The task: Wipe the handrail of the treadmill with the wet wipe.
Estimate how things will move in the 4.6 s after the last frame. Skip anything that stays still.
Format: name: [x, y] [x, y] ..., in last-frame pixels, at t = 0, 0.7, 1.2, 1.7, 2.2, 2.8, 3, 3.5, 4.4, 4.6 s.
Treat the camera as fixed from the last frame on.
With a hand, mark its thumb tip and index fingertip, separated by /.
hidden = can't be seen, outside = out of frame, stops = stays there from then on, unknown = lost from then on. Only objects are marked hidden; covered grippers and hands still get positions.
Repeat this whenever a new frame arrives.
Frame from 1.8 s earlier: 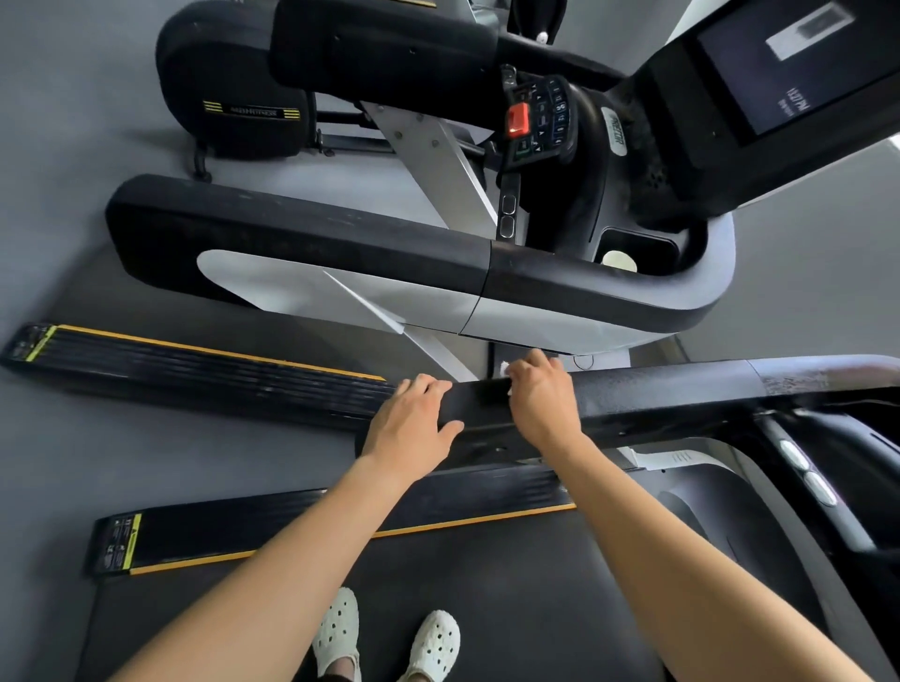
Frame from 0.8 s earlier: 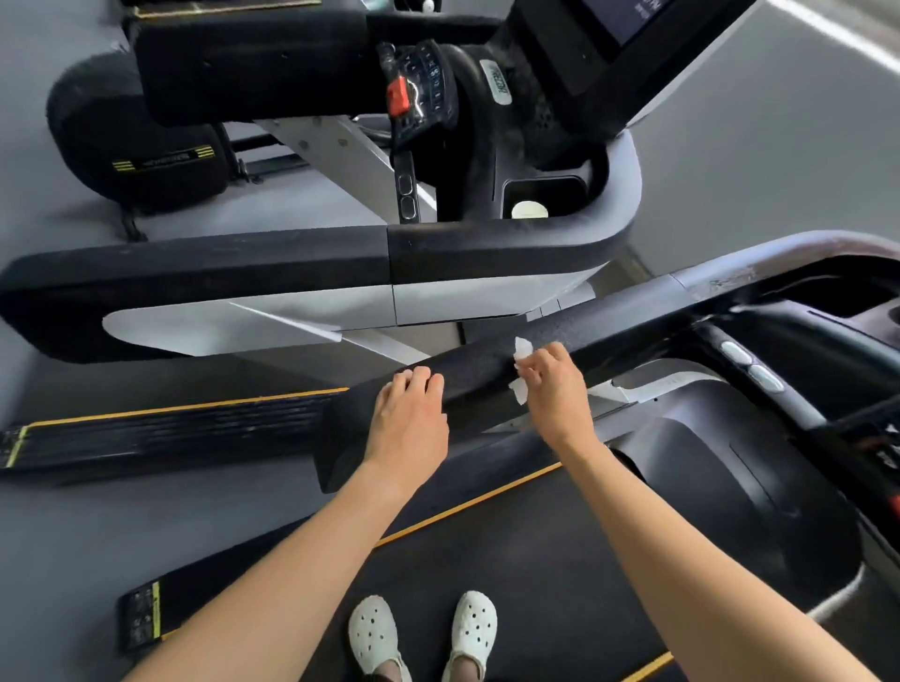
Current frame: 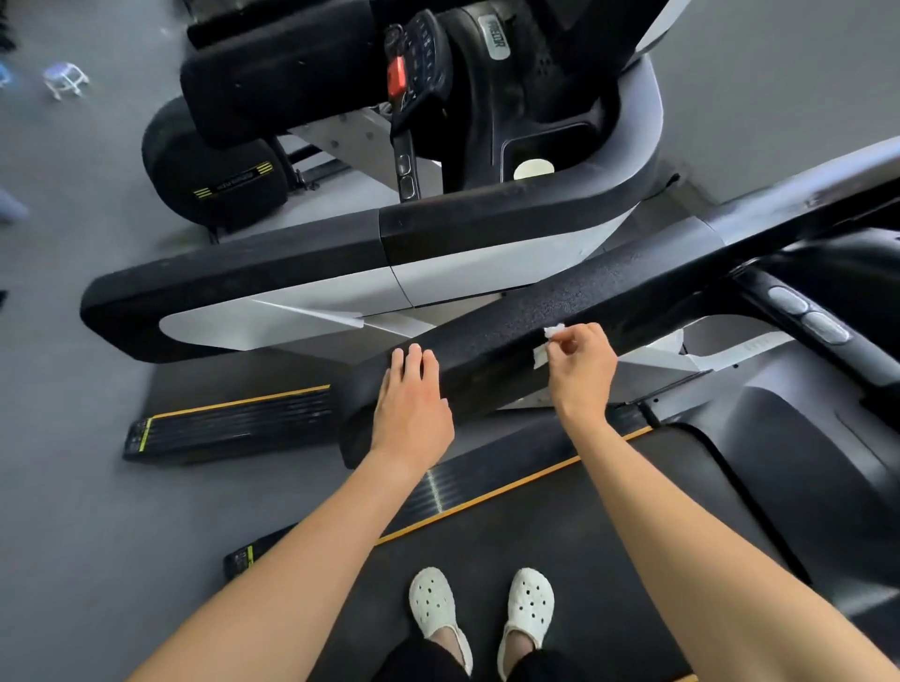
white wet wipe: [547, 345] [481, 362] [425, 348] [401, 348] [378, 369] [339, 384] [373, 371] [389, 380] [338, 393] [351, 374]
left hand: [445, 396]/[425, 346] [430, 395]/[424, 344] [369, 390]/[351, 357] [359, 397]/[345, 358] [346, 405]/[329, 368] [348, 406]/[332, 375] [347, 405]/[331, 371] [348, 405]/[330, 372] [333, 420]/[323, 391] [331, 422]/[320, 396]
right hand: [555, 345]/[552, 344] [489, 363]/[485, 357] [434, 352]/[429, 347] [410, 362]/[401, 347] [387, 350]/[379, 350] [354, 376]/[336, 376] [386, 364]/[370, 354] [403, 379]/[389, 367] [354, 404]/[340, 396] [362, 372]/[353, 371]

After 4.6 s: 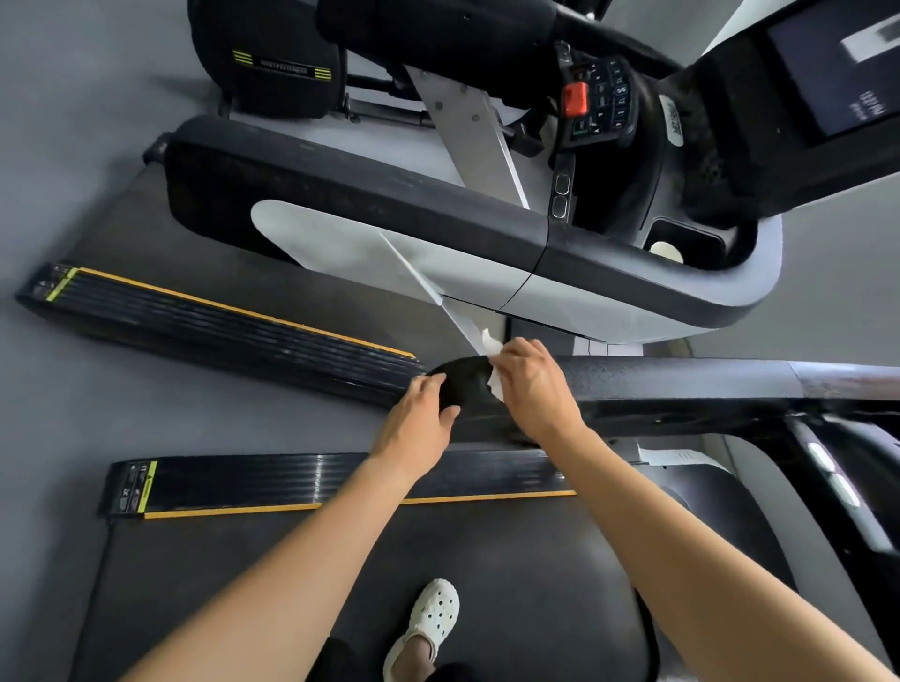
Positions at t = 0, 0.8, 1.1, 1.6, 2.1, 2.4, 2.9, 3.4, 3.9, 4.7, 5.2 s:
white wet wipe: [494, 366] [456, 372] [464, 374] [431, 388] [461, 381] [486, 380] [485, 386] [542, 396] [534, 416] [490, 419] [480, 412]
left hand: [455, 402]/[440, 369] [440, 413]/[425, 394] [435, 417]/[423, 395] [416, 428]/[420, 411] [430, 414]/[425, 391] [443, 399]/[434, 375] [452, 403]/[457, 368] [460, 409]/[471, 370] [462, 414]/[497, 371] [449, 420]/[497, 373] [443, 419]/[495, 374]
right hand: [508, 370]/[495, 363] [470, 376]/[463, 376] [479, 382]/[462, 363] [457, 403]/[434, 391] [476, 388]/[460, 379] [498, 394]/[484, 381] [490, 405]/[478, 387] [547, 406]/[545, 392] [539, 420]/[545, 415] [503, 421]/[515, 421] [490, 414]/[503, 414]

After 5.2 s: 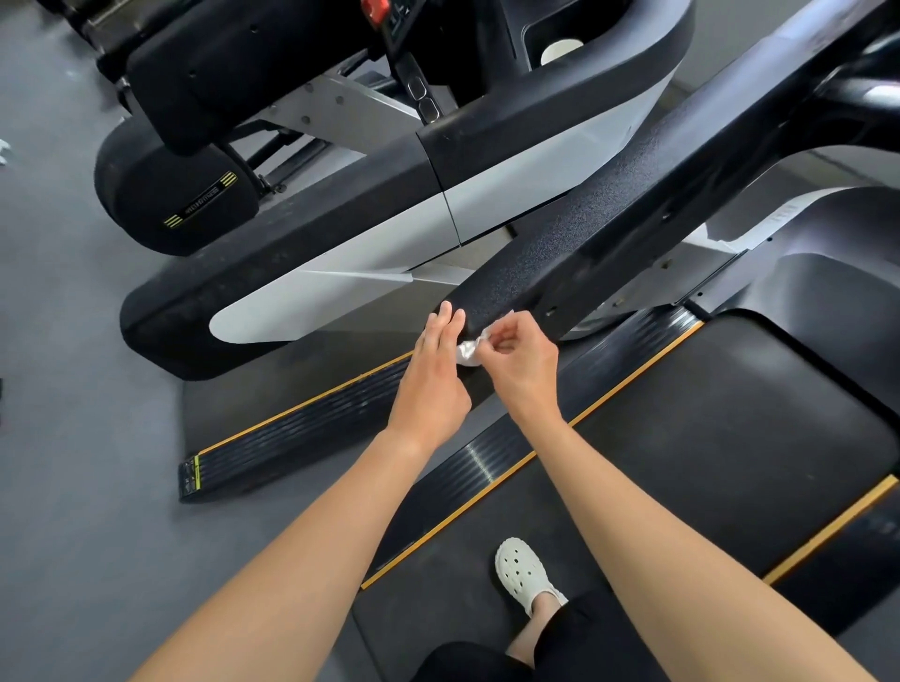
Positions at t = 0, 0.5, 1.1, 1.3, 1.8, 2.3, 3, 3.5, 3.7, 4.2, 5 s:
white wet wipe: [471, 349] [525, 306] [558, 275] [527, 331] [556, 301] [565, 290] [572, 301] [559, 321] [576, 288] [545, 330] [578, 287]
left hand: [445, 379]/[457, 307] [460, 368]/[456, 305] [492, 334]/[502, 277] [493, 338]/[501, 281] [497, 337]/[503, 285] [501, 335]/[502, 287] [533, 309]/[541, 256] [524, 321]/[541, 255] [519, 323]/[540, 256] [504, 325]/[534, 265] [507, 323]/[534, 265]
right hand: [482, 343]/[491, 334] [538, 295]/[554, 283] [576, 263]/[580, 260] [542, 320]/[540, 324] [572, 294]/[570, 289] [581, 287]/[578, 286] [593, 291]/[591, 284] [570, 319]/[568, 311] [597, 286]/[593, 278] [558, 326]/[558, 318] [599, 274]/[603, 267]

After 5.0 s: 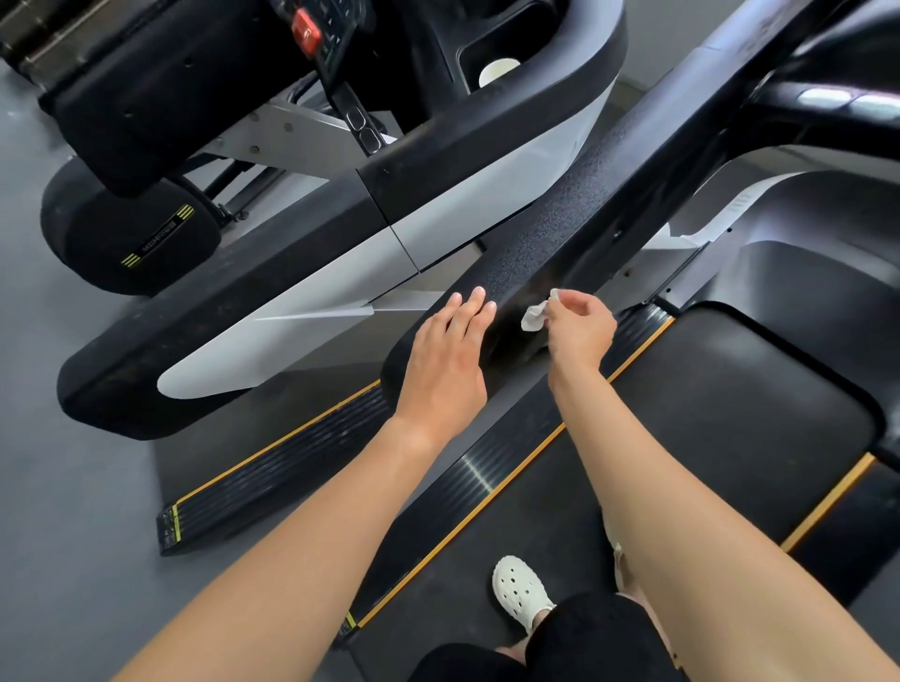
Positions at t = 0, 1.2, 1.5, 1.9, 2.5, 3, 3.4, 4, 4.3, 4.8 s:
white wet wipe: [536, 315] [578, 262] [545, 328] [560, 279] [572, 283] [583, 259] [564, 311] [586, 284] [614, 222] [614, 222]
left hand: [464, 363]/[485, 301] [517, 317]/[534, 254] [514, 321]/[534, 254] [508, 322]/[534, 251] [505, 323]/[533, 253] [509, 323]/[534, 254] [520, 321]/[532, 262] [555, 275]/[558, 220] [561, 272]/[565, 216] [563, 279]/[565, 220]
right hand: [555, 300]/[558, 292] [595, 255]/[594, 249] [555, 320]/[556, 314] [574, 273]/[575, 271] [588, 282]/[585, 277] [601, 256]/[602, 244] [579, 311]/[576, 305] [599, 278]/[595, 274] [629, 216]/[623, 205] [632, 212]/[633, 204]

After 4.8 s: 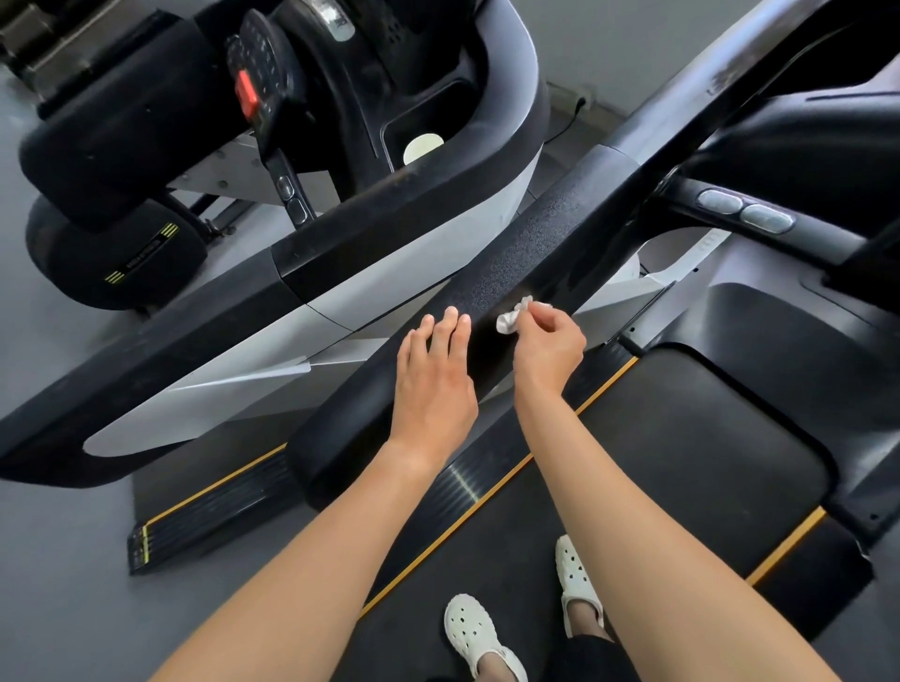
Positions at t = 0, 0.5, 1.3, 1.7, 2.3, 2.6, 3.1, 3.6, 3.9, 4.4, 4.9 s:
white wet wipe: [510, 318] [507, 326] [498, 361] [497, 361] [505, 356] [507, 359] [536, 309] [554, 278] [529, 342] [541, 326] [553, 300]
left hand: [454, 377]/[456, 320] [462, 382]/[457, 317] [439, 378]/[455, 317] [441, 379]/[455, 318] [456, 375]/[462, 321] [465, 368]/[474, 311] [495, 349]/[508, 294] [498, 339]/[511, 297] [498, 343]/[508, 303] [504, 344]/[516, 297] [508, 332]/[526, 276]
right hand: [527, 309]/[529, 301] [523, 317]/[524, 311] [507, 357]/[501, 352] [510, 355]/[505, 347] [519, 349]/[506, 348] [518, 359]/[503, 361] [547, 308]/[539, 303] [558, 278]/[555, 270] [541, 341]/[529, 340] [556, 321]/[546, 322] [572, 296]/[566, 291]

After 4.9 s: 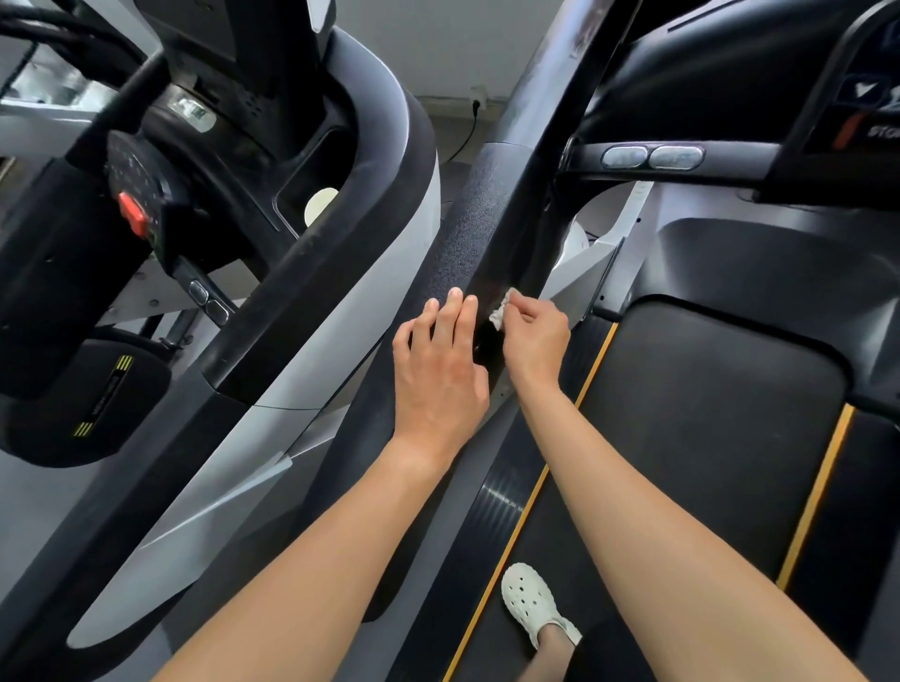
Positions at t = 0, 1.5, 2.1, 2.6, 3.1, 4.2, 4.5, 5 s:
white wet wipe: [501, 311] [502, 351] [508, 345] [512, 323] [527, 268] [522, 239] [531, 255] [532, 260]
left hand: [465, 363]/[460, 299] [467, 362]/[461, 304] [472, 348]/[457, 276] [475, 350]/[457, 278] [481, 344]/[458, 277] [502, 314]/[479, 248] [494, 317]/[481, 252] [504, 317]/[482, 251]
right hand: [517, 300]/[510, 296] [515, 332]/[516, 324] [519, 339]/[518, 333] [518, 314]/[516, 309] [524, 283]/[523, 265] [524, 247]/[521, 235] [533, 261]/[529, 255] [535, 263]/[531, 260]

